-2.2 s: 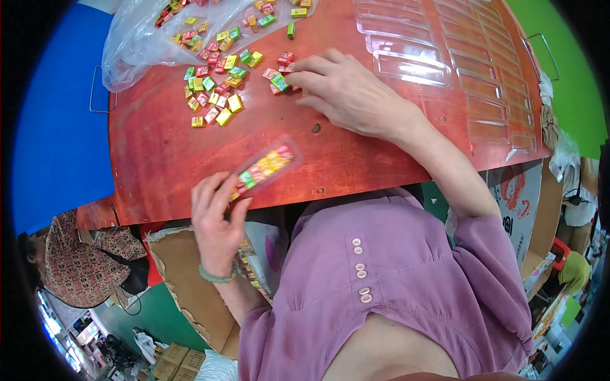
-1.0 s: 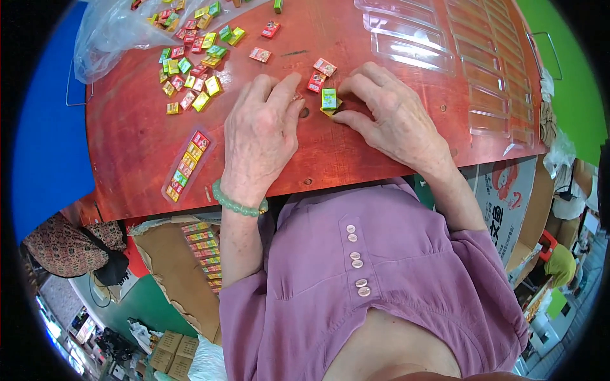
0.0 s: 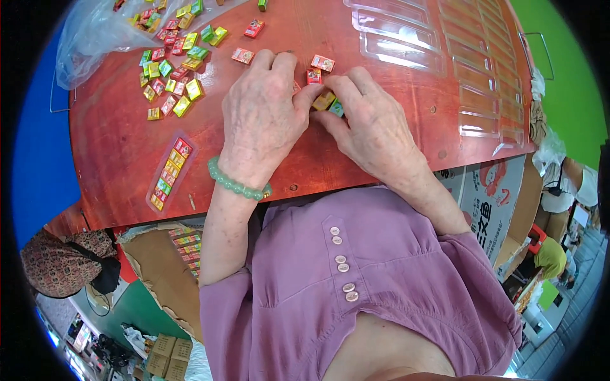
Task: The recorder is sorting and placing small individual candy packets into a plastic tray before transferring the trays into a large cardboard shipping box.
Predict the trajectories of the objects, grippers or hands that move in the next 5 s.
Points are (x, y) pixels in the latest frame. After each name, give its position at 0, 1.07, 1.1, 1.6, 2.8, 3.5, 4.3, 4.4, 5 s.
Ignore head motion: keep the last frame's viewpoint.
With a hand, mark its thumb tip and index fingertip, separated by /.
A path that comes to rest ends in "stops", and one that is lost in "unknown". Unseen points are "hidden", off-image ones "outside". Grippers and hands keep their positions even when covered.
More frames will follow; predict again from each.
green candy packet: (336, 109) (355, 70) (354, 71) hidden (291, 97) stops
orange-yellow candy packet: (324, 100) (344, 70) (341, 70) (314, 90) (278, 99) stops
pink candy packet: (322, 63) (322, 63) (322, 63) (302, 94) (273, 106) stops
red candy packet: (314, 76) (300, 96) (297, 98) (289, 98) hidden hidden hidden hidden hidden
left hand: (311, 87)/(290, 71) (289, 122)/(286, 78) (289, 120)/(286, 78) (280, 118)/(265, 97) (284, 123)/(268, 91) (277, 118)/(266, 97) (277, 116)/(265, 97) stops
right hand: (322, 115)/(328, 84) (353, 79)/(343, 60) (352, 77)/(341, 59) (318, 104)/(302, 78) (211, 21)/(207, 0) (288, 31)/(279, 20) (203, 48)/(199, 35) (189, 48)/(189, 34) (211, 84)/(207, 74)

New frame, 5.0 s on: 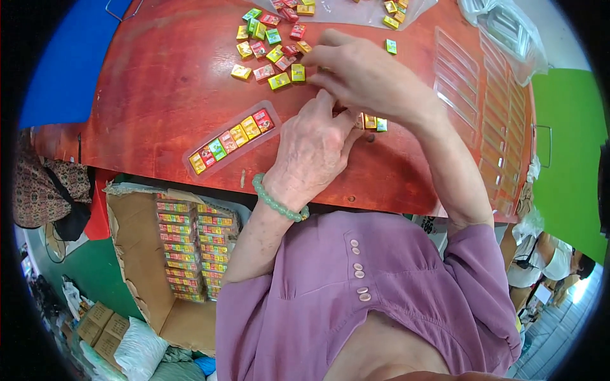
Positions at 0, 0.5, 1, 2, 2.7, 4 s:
pink candy packet: (357, 118) (356, 116) (355, 117) (354, 120) (341, 127) hidden
red candy packet: hidden hidden hidden (342, 121) (328, 129) hidden
left hand: (358, 129)/(353, 114) (356, 126)/(355, 107) (360, 132)/(363, 107) (348, 134)/(353, 105) (336, 136)/(337, 117) (367, 152)/(367, 130)
right hand: (316, 75)/(313, 64) (316, 77)/(315, 68) (382, 151)/(382, 129) (370, 130)/(369, 110) (356, 128)/(362, 113) (399, 153)/(403, 136)

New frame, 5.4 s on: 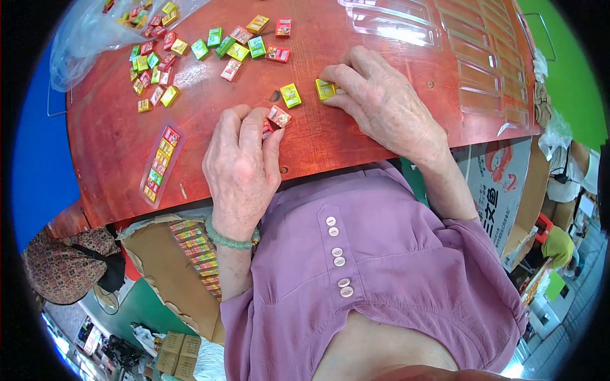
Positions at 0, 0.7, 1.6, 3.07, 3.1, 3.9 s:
pink candy packet: (279, 116) (317, 93) (304, 98) (404, 30) (404, 30) hidden
red candy packet: (267, 128) (279, 102) hidden (377, 23) (378, 23) (383, 28)
yellow candy packet: (291, 95) (291, 95) (289, 96) (390, 27) (391, 26) hidden
yellow candy packet: (326, 90) (340, 89) hidden (416, 33) (414, 34) hidden
left hand: (274, 134)/(264, 113) (287, 114)/(276, 80) (280, 110)/(283, 83) (365, 43)/(369, 6) (364, 44)/(368, 8) (363, 47)/(363, 13)
right hand: (332, 98)/(328, 76) (343, 101)/(341, 77) (311, 107)/(308, 83) (398, 57)/(411, 18) (395, 59)/(408, 17) (378, 76)/(390, 18)

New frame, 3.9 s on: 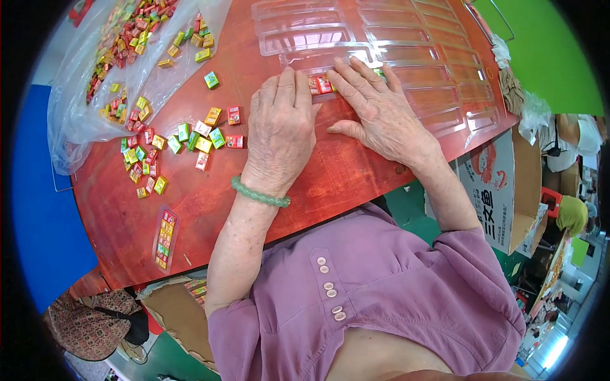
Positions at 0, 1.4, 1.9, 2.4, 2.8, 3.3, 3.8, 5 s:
clear plastic candy tray: (334, 83) (250, 187) (222, 221) (202, 226) (202, 226) (202, 226) (202, 229) (165, 240)
clear plastic candy tray: (319, 59) (217, 179) (273, 131) (285, 93) stops
green candy packet: (379, 73) (272, 169) (238, 203) (209, 205) (209, 205) (209, 205) (212, 206) (167, 221)
orange-yellow candy packet: hidden hidden (231, 211) (203, 214) (203, 214) (203, 214) (208, 213) hidden
pink candy packet: hidden hidden (219, 224) (196, 230) (196, 230) (196, 230) (199, 230) hidden
yellow candy packet: hidden (244, 194) (212, 232) (191, 239) (191, 239) (191, 239) (195, 238) hidden
yellow candy packet: hidden hidden (224, 219) (199, 223) (199, 223) (199, 223) (204, 222) hidden
green candy packet: (217, 138) (217, 138) (217, 138) (217, 138) (217, 147) (216, 157) (222, 154) hidden
left hand: (311, 108)/(302, 76) (243, 216)/(237, 188) (217, 244)/(209, 227) (249, 294)/(243, 286) (281, 331)/(277, 323) (280, 317)/(276, 314) (196, 276)/(181, 263) (205, 209)/(187, 189)
right hand: (331, 131)/(329, 70) (278, 234)/(250, 190) (312, 166)/(302, 125) (266, 154)/(255, 131) (241, 156)/(227, 148) (224, 179)/(203, 167) (223, 211)/(207, 191) (228, 164)/(213, 159)

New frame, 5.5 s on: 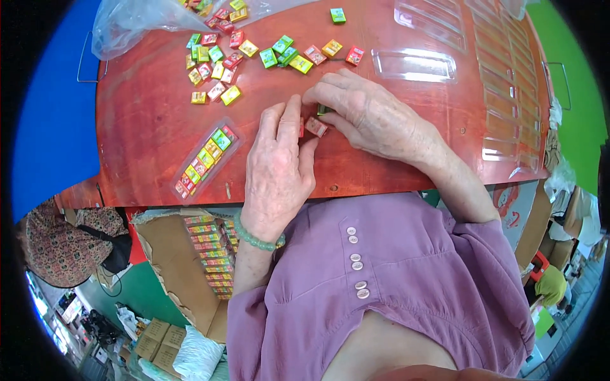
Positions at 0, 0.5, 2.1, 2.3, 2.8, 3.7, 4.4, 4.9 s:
pink candy packet: (315, 127) (309, 122) hidden hidden (298, 143) (295, 138) hidden hidden
green candy packet: (323, 110) (332, 118) (324, 119) (319, 128) (308, 137) (308, 133) (305, 140) (400, 55)
red candy packet: (300, 128) hidden hidden hidden hidden (282, 149) hidden hidden
yellow candy packet: (301, 64) (301, 64) (337, 119) (331, 126) (319, 128) (319, 128) (315, 132) (411, 54)
pink candy packet: (315, 54) (315, 54) (350, 117) (345, 119) (332, 125) (332, 125) (389, 78) (422, 52)
orange-yellow candy packet: (332, 49) (332, 49) (332, 49) (332, 49) (332, 49) (357, 109) hidden hidden
left hand: (305, 139)/(298, 99) (304, 133)/(301, 104) (318, 136)/(316, 109) (312, 141)/(310, 116) (307, 149)/(295, 124) (309, 149)/(292, 113) (301, 148)/(301, 122) (397, 64)/(395, 48)
right hand: (325, 123)/(313, 111) (331, 74)/(319, 49) (347, 127)/(339, 105) (338, 132)/(329, 111) (346, 85)/(337, 53) (365, 113)/(357, 95) (327, 143)/(332, 124) (418, 60)/(415, 43)

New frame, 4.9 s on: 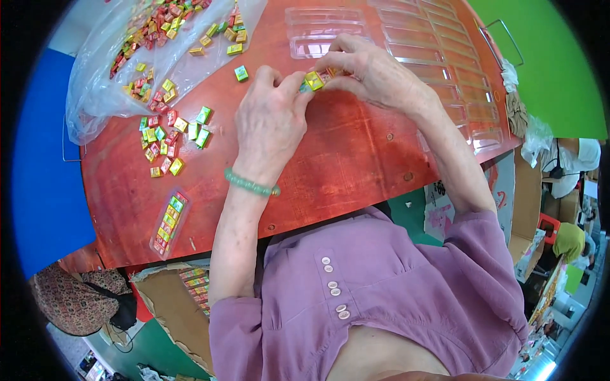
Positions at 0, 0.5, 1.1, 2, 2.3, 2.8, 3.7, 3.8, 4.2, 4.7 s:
clear plastic candy tray: (319, 81) (319, 79) (313, 84) (191, 200) (163, 226) (159, 230) stops
bunch of colorful candy packets: hidden (186, 139) (186, 139) (186, 139) (186, 139) (180, 149) (240, 150) stops
left hand: (304, 96)/(299, 82) (307, 99)/(293, 72) (300, 122)/(289, 89) (197, 226)/(177, 208) (170, 248)/(149, 232) (147, 175)/(142, 168) outside/(92, 361) outside/(99, 364) outside/(120, 370) (158, 323)/(138, 301)
right hand: (326, 83)/(320, 68) (334, 80)/(325, 57) (347, 104)/(341, 81) (287, 179)/(270, 167) (272, 161)/(259, 149) (193, 162)/(176, 148) (276, 100)/(272, 91) (275, 103)/(265, 94) (276, 119)/(264, 109) (273, 137)/(257, 123)

